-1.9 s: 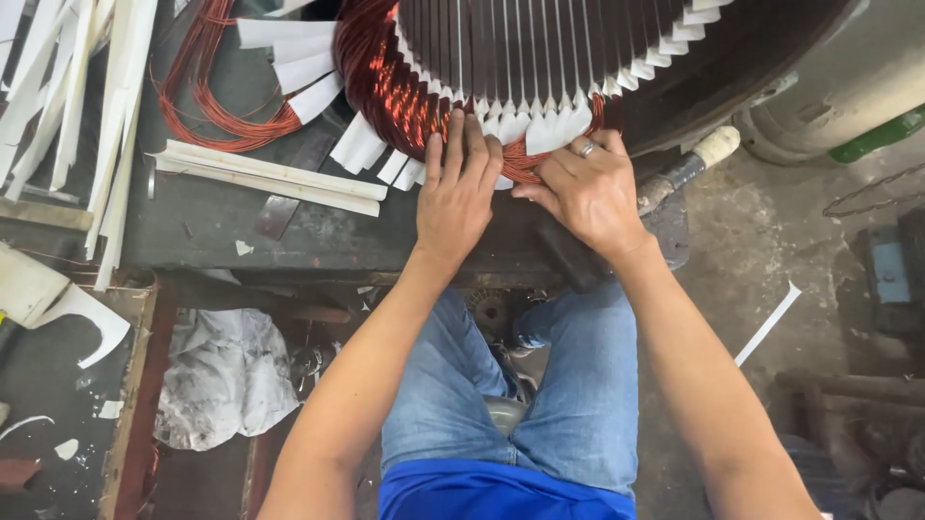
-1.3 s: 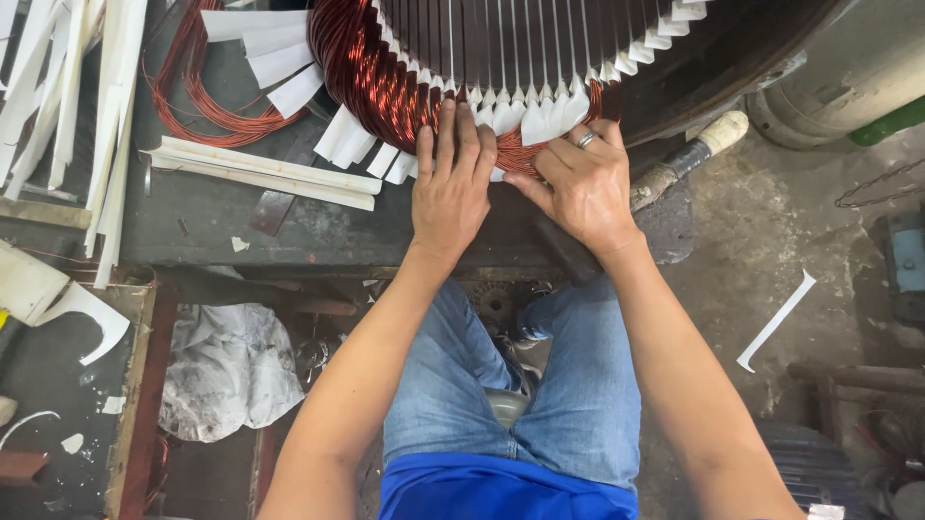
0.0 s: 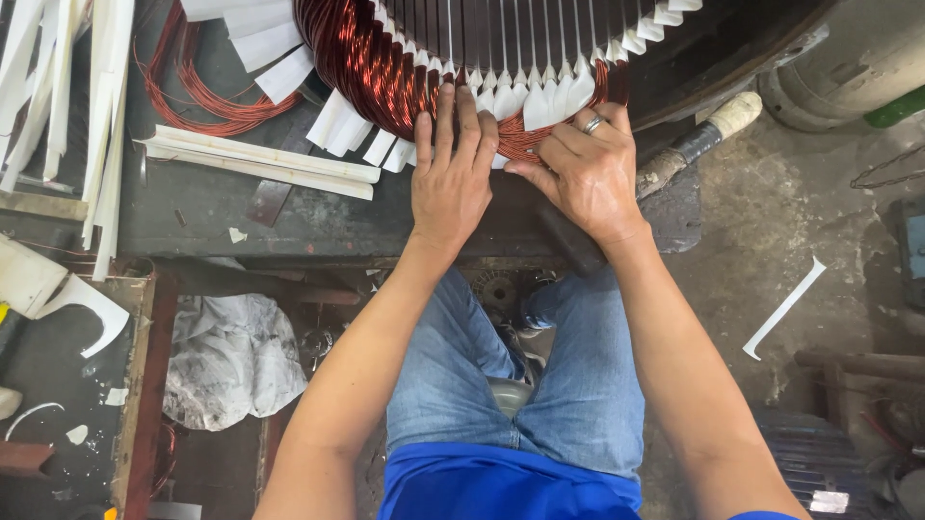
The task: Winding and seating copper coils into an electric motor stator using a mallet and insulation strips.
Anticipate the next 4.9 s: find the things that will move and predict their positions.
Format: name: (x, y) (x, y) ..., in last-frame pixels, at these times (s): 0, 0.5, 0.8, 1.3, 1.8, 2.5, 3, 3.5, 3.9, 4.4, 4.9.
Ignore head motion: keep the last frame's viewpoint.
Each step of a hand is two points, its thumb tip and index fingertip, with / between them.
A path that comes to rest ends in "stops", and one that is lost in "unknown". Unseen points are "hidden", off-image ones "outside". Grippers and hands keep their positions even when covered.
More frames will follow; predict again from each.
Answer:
left hand: (471, 141)/(483, 114) (471, 142)/(482, 114) (471, 140)/(483, 114) (468, 140)/(482, 114) (469, 142)/(482, 117) (469, 140)/(482, 120) (516, 192)/(527, 136) (528, 148)/(519, 139) (538, 143)/(508, 138) (532, 141)/(514, 137) (510, 153)/(502, 113)
right hand: (504, 164)/(554, 164) (504, 165)/(555, 165) (503, 165)/(553, 163) (502, 165)/(554, 165) (502, 166)/(555, 165) (505, 166)/(555, 165) (544, 175)/(567, 147) (546, 153)/(587, 132) (553, 150)/(581, 130) (566, 129)/(587, 126) (562, 127)/(586, 126)

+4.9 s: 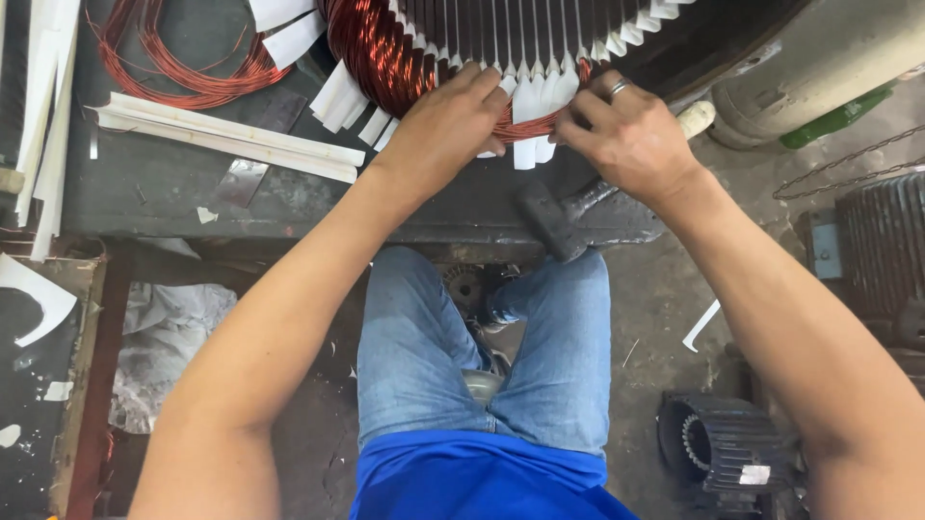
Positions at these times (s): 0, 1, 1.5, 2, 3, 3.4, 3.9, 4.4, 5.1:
black rubber mallet with taped handle: (598, 191) (631, 239) (604, 158) (607, 168) (737, 171) (662, 144) (499, 180) (592, 147) (546, 177)
left hand: (498, 146)/(493, 106) (566, 125)/(541, 100) (550, 119)/(541, 107) (555, 129)/(541, 111) (570, 194)/(575, 110) (562, 190)/(572, 108) (563, 172)/(569, 108) (546, 177)/(564, 115) (544, 186)/(544, 138)
right hand: (552, 122)/(574, 122) (643, 258)/(648, 228) (622, 206)/(637, 149) (622, 200)/(633, 143) (747, 196)/(807, 138) (653, 182)/(704, 122) (511, 181)/(510, 168) (601, 148)/(610, 95) (553, 200)/(556, 141)

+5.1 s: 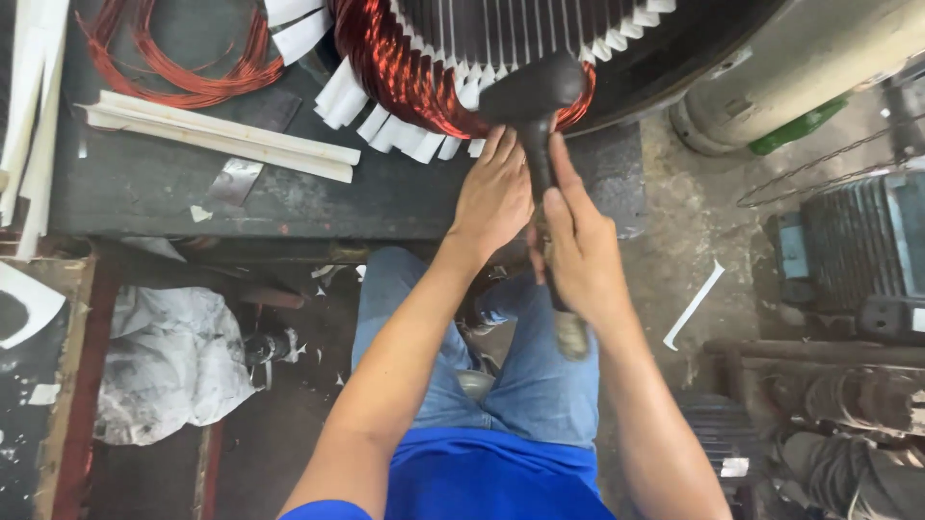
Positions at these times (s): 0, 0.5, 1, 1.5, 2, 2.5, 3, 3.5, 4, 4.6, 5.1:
black rubber mallet with taped handle: (542, 176) (500, 191) (606, 228) (594, 159) (642, 231) (635, 172) stops
long white insulation strip: (220, 143) (220, 143) (220, 143) (220, 143) (220, 143) (220, 143) (220, 143) (220, 143) (225, 138) (448, 273) (535, 291)
long white insulation strip: (230, 126) (230, 126) (230, 126) (230, 126) (230, 126) (230, 126) (230, 126) (230, 126) (237, 124) (467, 265) (599, 293)
left hand: (535, 189)/(536, 144) (548, 184)/(555, 125) (537, 187)/(538, 139) (537, 184)/(538, 116) (529, 150)/(519, 121) (520, 142)/(498, 123) (526, 139)/(498, 126) (543, 167)/(538, 107) (306, 175)/(315, 131) (478, 342)/(499, 325) (524, 365)/(511, 323)
right hand: (548, 198)/(551, 144) (510, 186)/(522, 127) (600, 247)/(595, 189) (601, 203)/(603, 153) (620, 236)/(616, 206) (558, 150)/(559, 129) (545, 126)/(556, 121) (576, 160)/(570, 144) (579, 165)/(568, 154) (508, 358)/(502, 309) (616, 394)/(619, 361)

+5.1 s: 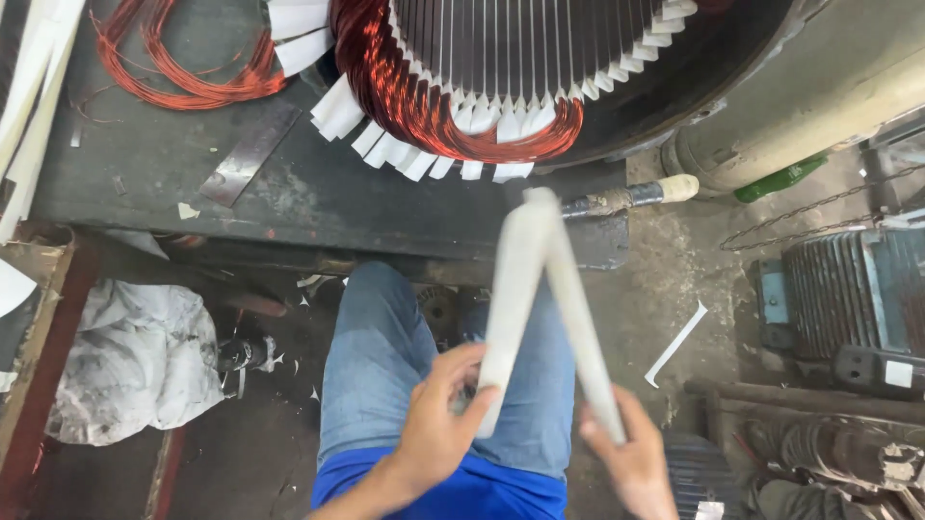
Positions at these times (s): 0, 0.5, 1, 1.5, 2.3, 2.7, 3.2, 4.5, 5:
long white insulation strip: (512, 311) (569, 160) (564, 198) (562, 219) (566, 221) (573, 219) (571, 197) (587, 178) (579, 167)
long white insulation strip: (577, 318) (660, 224) (644, 208) (653, 223) (632, 218) (622, 216) (633, 217) (643, 206) (642, 167)
left hand: (495, 384)/(484, 341) (574, 196)/(557, 152) (566, 233)/(552, 187) (562, 263)/(547, 213) (567, 265)/(554, 209) (575, 265)/(555, 209) (572, 240)/(557, 191) (580, 97)/(579, 62) (581, 91)/(576, 57)
right hand: (588, 420)/(593, 387) (656, 334)/(658, 323) (656, 305)/(656, 282) (658, 325)/(660, 306) (647, 313)/(653, 283) (649, 310)/(653, 274) (657, 306)/(664, 265) (634, 232)/(645, 173) (651, 187)/(629, 128)

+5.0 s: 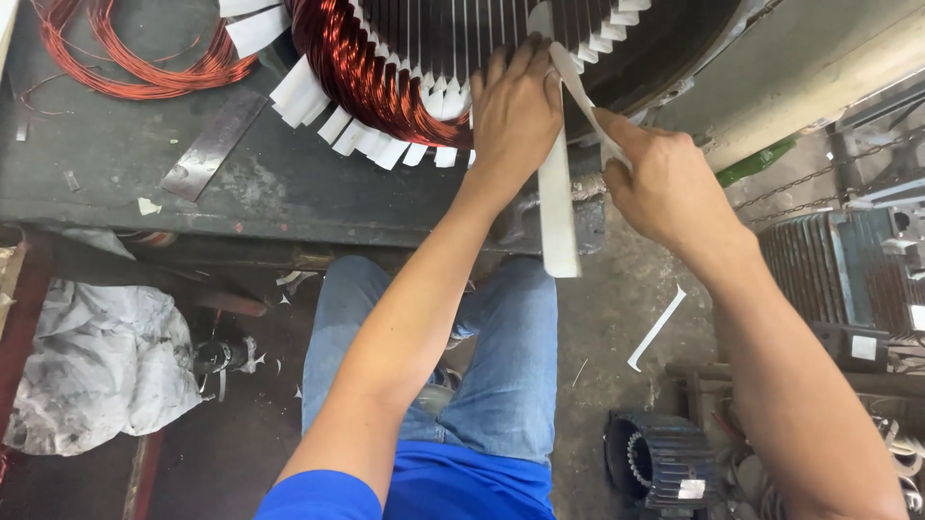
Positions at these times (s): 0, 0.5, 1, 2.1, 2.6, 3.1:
long white insulation strip: (554, 152) (549, 159) (549, 121) (543, 111) (538, 19) hidden
long white insulation strip: (613, 149) (579, 187) (571, 97) (569, 58) (572, 25) (568, 25)
left hand: (553, 74)/(546, 39) (549, 52)/(556, 27) (556, 26)/outside (572, 1)/outside (617, 123)/(570, 35) (608, 73)/outside
right hand: (622, 168)/(599, 110) (565, 109)/(569, 99) (574, 120)/(557, 100) (536, 155)/(555, 97) (650, 129)/(667, 93) unknown

